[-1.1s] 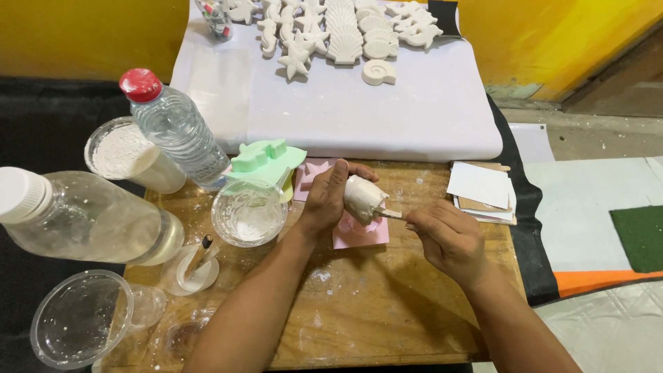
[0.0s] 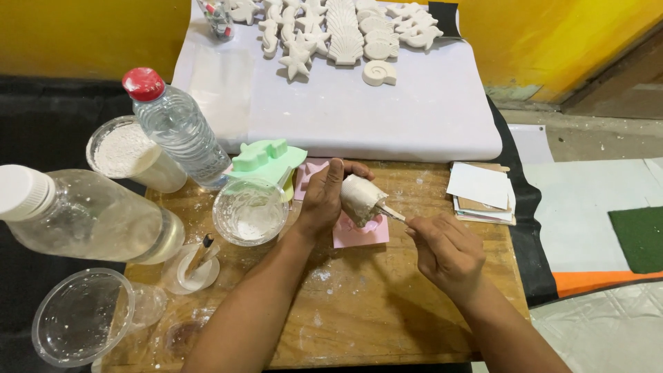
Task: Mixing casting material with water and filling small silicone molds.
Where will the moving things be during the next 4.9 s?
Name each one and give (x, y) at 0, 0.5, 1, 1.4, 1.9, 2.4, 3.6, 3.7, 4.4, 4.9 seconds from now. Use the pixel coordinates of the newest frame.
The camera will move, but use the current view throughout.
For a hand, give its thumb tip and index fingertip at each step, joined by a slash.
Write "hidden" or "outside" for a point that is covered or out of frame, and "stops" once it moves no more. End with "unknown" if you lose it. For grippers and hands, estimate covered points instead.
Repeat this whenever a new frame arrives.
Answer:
wooden stirring stick: (393, 212) (384, 221) (401, 202) (383, 217) (390, 216) (382, 223) (390, 214) (392, 209) (391, 210) (382, 215)
right hand: (411, 225)/(406, 227) (393, 224)/(389, 228) (415, 208)/(413, 210) (391, 227)/(390, 230) (406, 225)/(402, 228) (395, 226)/(389, 228) (405, 224)/(399, 225) (408, 219)/(402, 222) (406, 217)/(402, 219) (390, 217)/(386, 219)

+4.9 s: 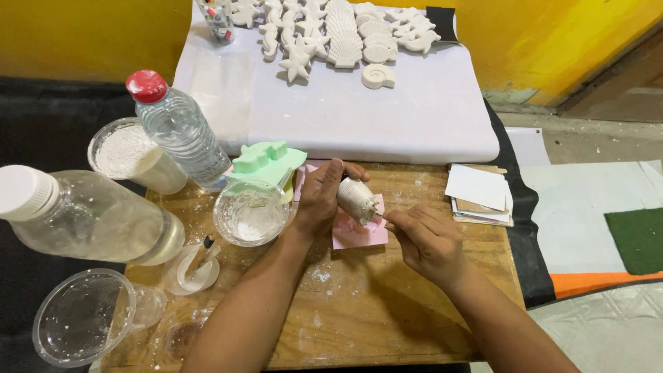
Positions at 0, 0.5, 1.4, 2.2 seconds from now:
right hand: (388, 218)/(384, 220) (400, 223)/(393, 223) (403, 223)/(397, 223) (404, 220)/(401, 214)

